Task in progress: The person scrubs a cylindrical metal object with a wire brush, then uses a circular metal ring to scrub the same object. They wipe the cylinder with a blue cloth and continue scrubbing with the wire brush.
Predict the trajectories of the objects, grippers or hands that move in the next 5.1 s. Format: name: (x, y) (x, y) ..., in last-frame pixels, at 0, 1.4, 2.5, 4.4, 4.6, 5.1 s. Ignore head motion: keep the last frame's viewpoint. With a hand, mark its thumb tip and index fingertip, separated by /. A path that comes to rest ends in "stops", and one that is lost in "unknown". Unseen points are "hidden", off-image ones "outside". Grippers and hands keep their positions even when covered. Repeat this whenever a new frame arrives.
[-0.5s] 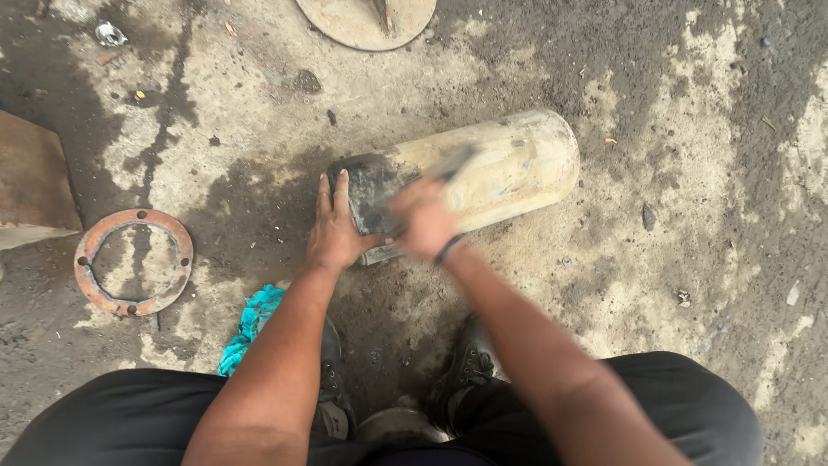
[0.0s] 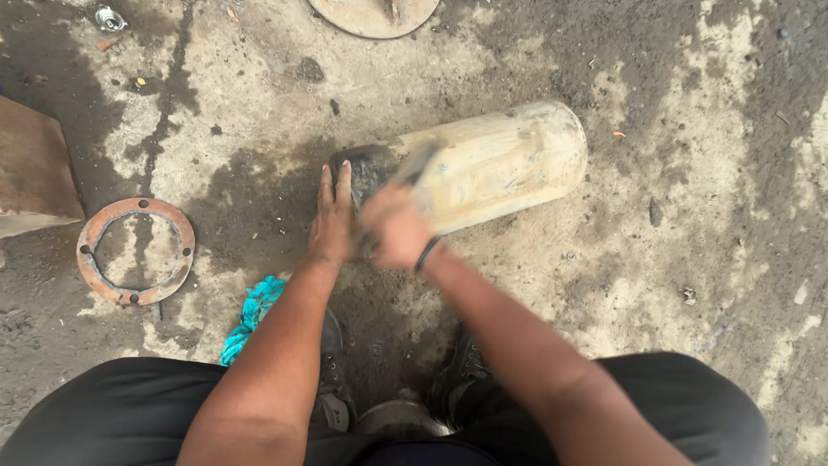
wire brush: (402, 188) (373, 200) (453, 145) (454, 139) (368, 190) (361, 201)
left hand: (381, 226)/(341, 157) (377, 231)/(355, 156) (386, 238)/(338, 167) (381, 242)/(329, 174) (371, 226)/(353, 157) (370, 223)/(351, 154)
right hand: (382, 225)/(376, 216) (367, 236)/(355, 224) (418, 180)/(409, 172) (416, 151)/(411, 153) (349, 205)/(342, 207) (352, 216)/(344, 214)

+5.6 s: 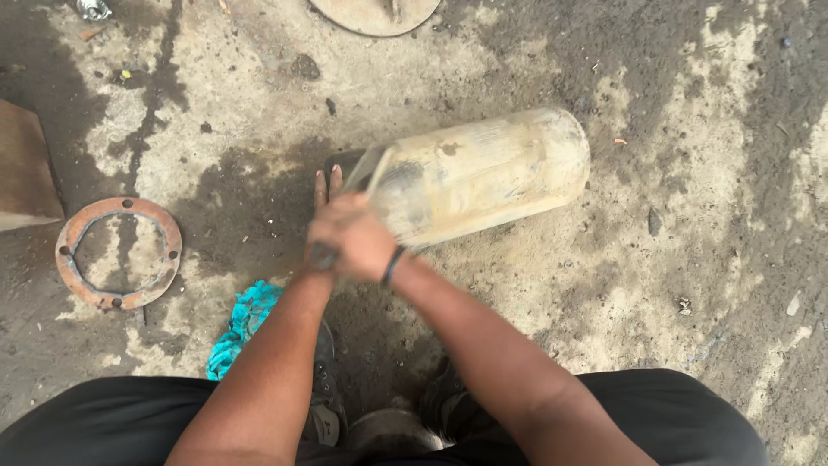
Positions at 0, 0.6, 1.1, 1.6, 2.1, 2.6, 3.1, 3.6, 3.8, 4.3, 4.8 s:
dusty beige metal cylinder: (463, 181) (454, 182) (454, 183) (455, 180) (451, 181) (453, 180) (453, 173) (457, 177) (463, 177) (468, 174) (481, 183)
wire brush: (357, 194) (448, 144) (447, 138) (475, 126) (461, 129) (467, 130) (460, 125) (442, 140) (358, 192) (426, 226) (426, 295)
left hand: (384, 223)/(389, 180) (385, 243)/(315, 172) (383, 239)/(313, 171) (380, 242)/(313, 175) (383, 242)/(313, 172) (381, 238)/(312, 170) (382, 233)/(312, 162) (384, 236)/(317, 167) (371, 221)/(370, 180) (393, 221)/(330, 150) (391, 203)/(330, 143)
right hand: (350, 218)/(346, 219) (399, 167)/(405, 159) (412, 165)/(405, 154) (434, 131)/(427, 134) (417, 141)/(414, 137) (430, 135)/(422, 142) (419, 146)/(415, 128) (391, 162)/(402, 160) (334, 242)/(326, 228) (384, 272)/(376, 260) (377, 317)/(369, 304)

